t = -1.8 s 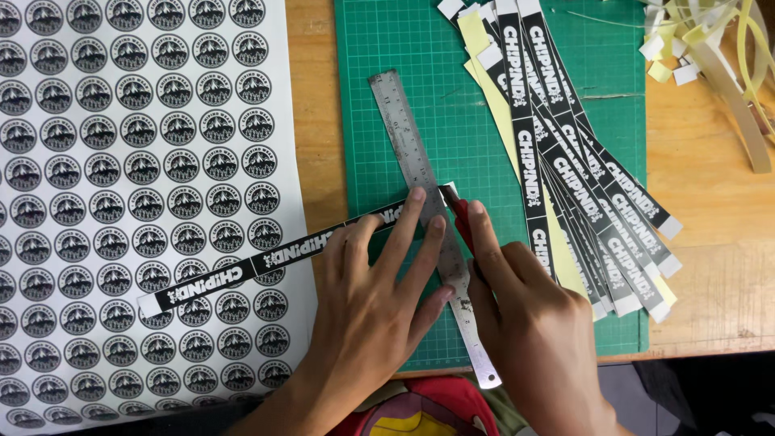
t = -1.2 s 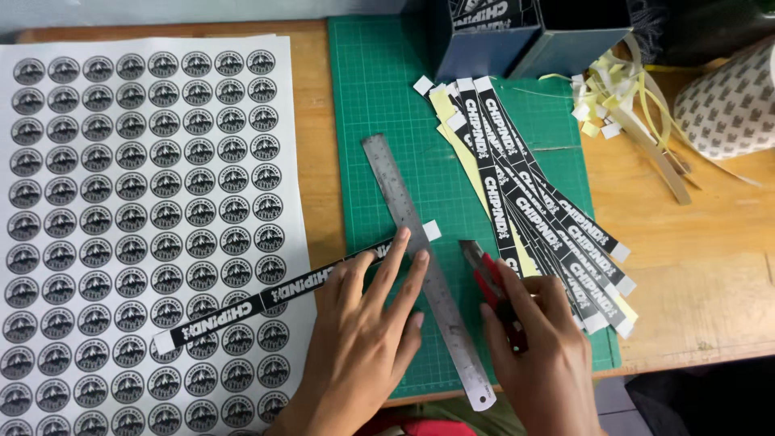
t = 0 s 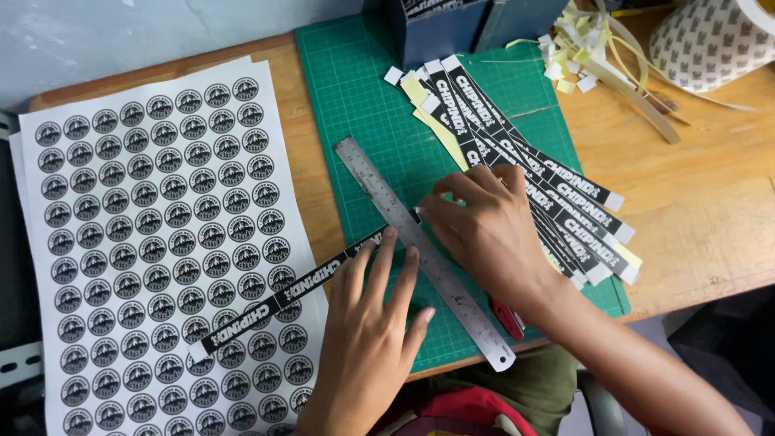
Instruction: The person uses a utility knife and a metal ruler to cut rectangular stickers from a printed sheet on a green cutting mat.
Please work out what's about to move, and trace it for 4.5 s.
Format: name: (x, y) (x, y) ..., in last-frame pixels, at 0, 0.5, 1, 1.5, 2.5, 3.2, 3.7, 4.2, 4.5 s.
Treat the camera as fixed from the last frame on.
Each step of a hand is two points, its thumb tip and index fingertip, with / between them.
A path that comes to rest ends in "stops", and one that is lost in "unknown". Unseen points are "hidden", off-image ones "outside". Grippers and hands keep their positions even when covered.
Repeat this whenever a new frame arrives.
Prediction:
metal ruler: (425, 253) (430, 254) (442, 246) (427, 245) (384, 252) (383, 242) (382, 235) stops
red utility knife: (499, 305) (499, 305) (499, 305) (499, 305) (465, 262) (431, 278) stops
black CHIPINDO sticker strip: (308, 285) (317, 289) (366, 271) (357, 255) (348, 249) (351, 243) (354, 238) stops
left hand: (433, 306)/(415, 255) (443, 311)/(423, 251) (440, 291)/(439, 230) (299, 274)/(383, 236) (416, 303)/(381, 246) (404, 298)/(381, 240) (404, 287)/(385, 236) stops
right hand: (422, 210)/(423, 208) (589, 87)/(606, 37) (445, 297)/(488, 289) (432, 283)/(460, 269) (461, 272)/(474, 248) (414, 295)/(400, 245) (421, 287)/(404, 248) stops

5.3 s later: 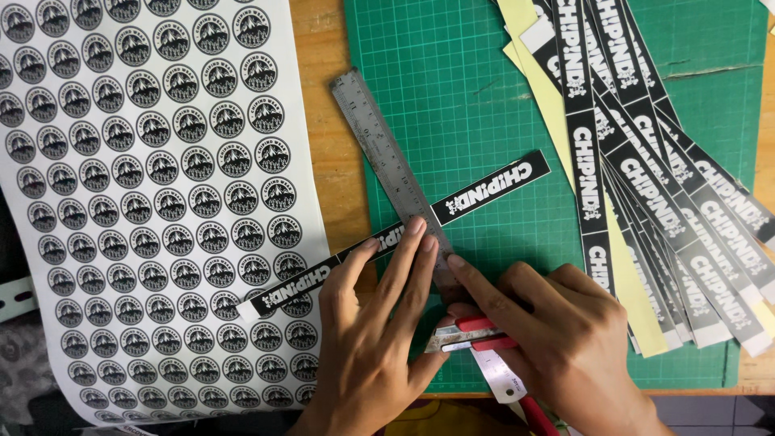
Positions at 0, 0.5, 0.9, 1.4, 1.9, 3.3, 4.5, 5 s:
metal ruler: (429, 236) (430, 234) (431, 235) (426, 242) (424, 248) (435, 274) (446, 288) (447, 307)
red utility knife: (490, 334) (491, 332) (492, 333) (531, 267) (465, 240) (552, 269) (532, 221) outside
black CHIPINDO sticker strip: (394, 236) (394, 235) (394, 235) (384, 242) (378, 247) (325, 290) (331, 275) (332, 293)
single black CHIPINDO sticker: hidden hidden hidden hidden hidden (509, 251) hidden outside
left hand: (458, 333)/(431, 244) (461, 343)/(432, 245) (462, 331)/(433, 244) (468, 325)/(429, 245) (471, 338)/(426, 248) (477, 344)/(434, 267) (478, 335)/(449, 263) (477, 362)/(452, 275)
right hand: (476, 331)/(458, 259) (476, 329)/(458, 256) (473, 329)/(459, 257) (514, 295)/(527, 228) (467, 262)/(461, 207) (514, 276)/(526, 236) (493, 238)/(538, 239) outside

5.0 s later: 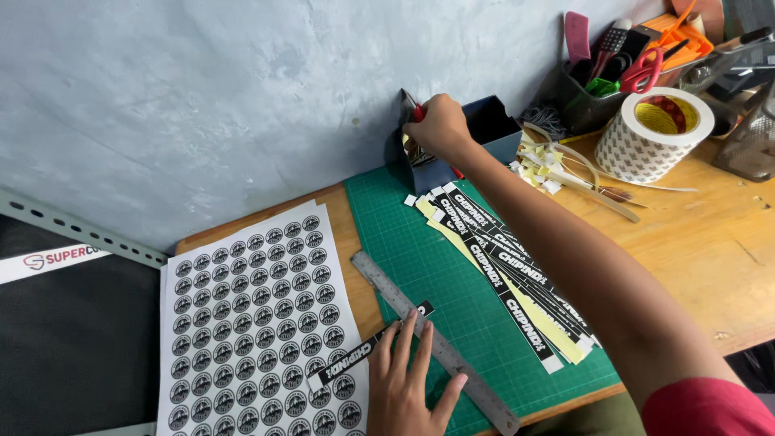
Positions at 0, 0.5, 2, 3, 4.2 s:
metal ruler: (435, 343) (433, 341) (417, 333) (417, 322) (415, 319)
red utility knife: (418, 113) (453, 110) (472, 399) (477, 401) (480, 397)
black CHIPINDO sticker strip: (369, 346) (370, 343) (409, 315) (417, 308) (420, 308)
left hand: (462, 374)/(433, 324) (461, 372)/(432, 322) (408, 355)/(405, 320) (436, 349)/(413, 314) (437, 345)/(417, 313)
right hand: (409, 130)/(421, 137) (448, 118)/(459, 124) (451, 406)/(443, 356) (459, 405)/(449, 360) (463, 403)/(452, 359)

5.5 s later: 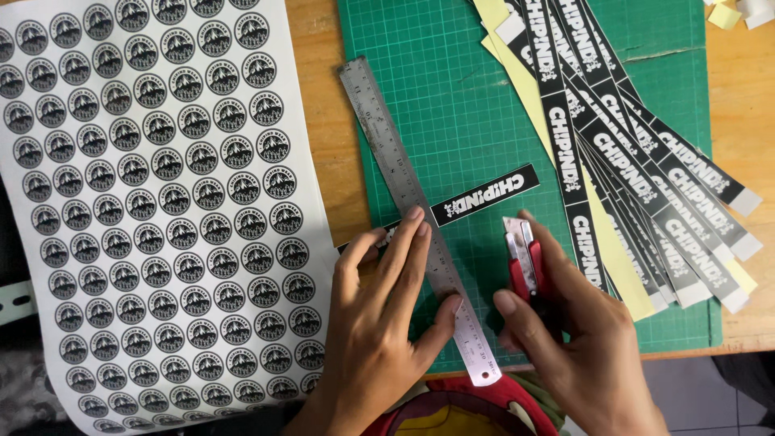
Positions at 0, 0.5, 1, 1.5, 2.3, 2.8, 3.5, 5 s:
metal ruler: (420, 220) (422, 221) (423, 221) (419, 223) (415, 236) (422, 254) (425, 261) (432, 267)
red utility knife: (530, 276) (538, 237) (512, 252) (457, 241) (491, 301) (520, 318) (520, 318) (543, 290)
black CHIPINDO sticker strip: (432, 216) (433, 214) (434, 214) (429, 217) (377, 238) (379, 246) (381, 249) (395, 244)
left hand: (454, 290)/(427, 228) (457, 290)/(430, 228) (459, 291)/(431, 227) (454, 294)/(430, 228) (443, 297)/(424, 241) (443, 306)/(429, 250) (443, 306)/(427, 249) (422, 301)/(405, 250)
right hand: (504, 299)/(523, 218) (518, 263)/(543, 189) (505, 283)/(522, 201) (461, 287)/(457, 218) (497, 320)/(490, 277) (535, 207)/(524, 171) (524, 210)/(523, 169) (528, 298)/(547, 270)

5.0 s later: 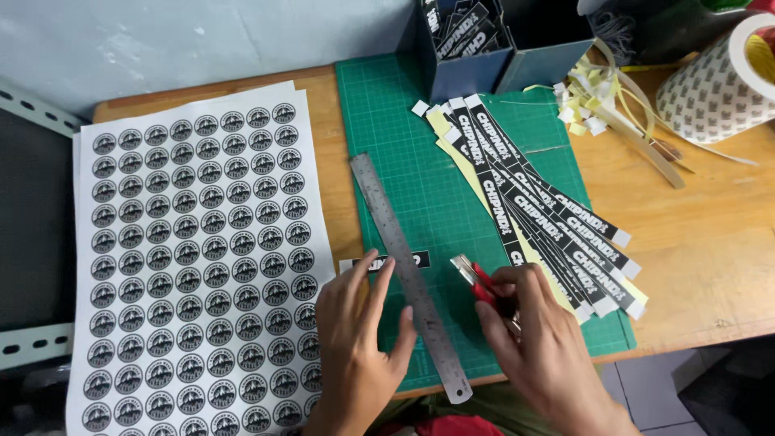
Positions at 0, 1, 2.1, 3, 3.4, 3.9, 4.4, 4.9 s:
metal ruler: (411, 279) (414, 263) (418, 261) (422, 269) (421, 263) stops
red utility knife: (488, 294) (481, 334) (499, 353) (471, 355) (475, 357) (479, 357) stops
black CHIPINDO sticker strip: (385, 263) (411, 261) (406, 284) (395, 269) (395, 264) stops
left hand: (405, 306)/(392, 265) (403, 306)/(402, 267) (364, 323)/(414, 287) (423, 310)/(424, 266) (443, 312)/(424, 260) (445, 306)/(426, 260) (450, 310)/(425, 261) (450, 310)/(424, 260)
right hand: (482, 309)/(493, 288) (470, 343)/(479, 309) (496, 361)/(483, 338) (462, 361)/(454, 310) (462, 366)/(454, 310) (469, 369)/(455, 313) (471, 373)/(456, 314) (475, 373)/(457, 315)

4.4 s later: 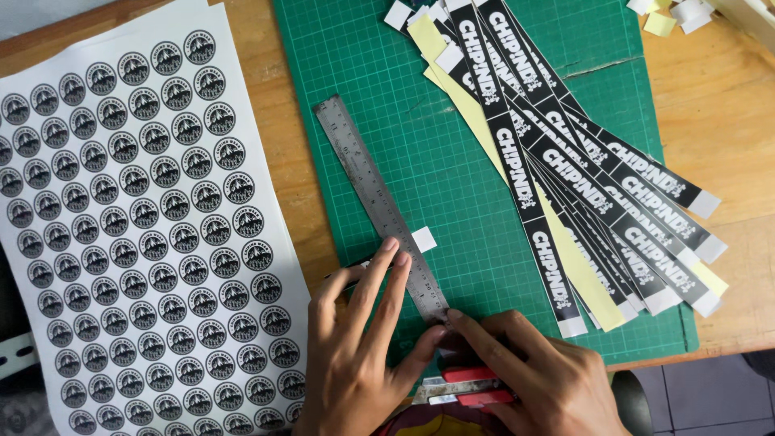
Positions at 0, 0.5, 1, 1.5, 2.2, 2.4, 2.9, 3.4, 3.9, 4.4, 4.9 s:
metal ruler: (406, 247) (405, 249) (404, 247) (406, 247) (399, 252) (396, 254) (392, 257) (387, 250) (384, 277) (389, 286) (409, 302)
red utility knife: (480, 388) (479, 388) (481, 390) (482, 389) (480, 269) (489, 256) (445, 263) (460, 294) (500, 261) (498, 267) (498, 267)
black CHIPINDO sticker strip: (369, 263) (368, 264) (369, 263) (369, 264) (360, 265) (357, 267) (354, 270) (355, 267) (365, 266) (368, 269) (386, 270)
left hand: (440, 325)/(406, 258) (440, 326)/(403, 259) (443, 327)/(406, 259) (442, 326)/(406, 257) (439, 326)/(403, 262) (435, 326)/(402, 261) (421, 326)/(400, 263) (415, 326)/(397, 259) (407, 319)/(388, 290) (404, 323)/(395, 296) (424, 336)/(421, 296)
right hand: (469, 399)/(454, 313) (473, 399)/(455, 315) (471, 402)/(456, 318) (472, 399)/(455, 316) (475, 303)/(465, 237) (475, 292)/(483, 234) (448, 316)/(439, 251) (475, 353)/(455, 290) (475, 298)/(507, 231) (418, 256)/(421, 248) (659, 58)/(666, 53)

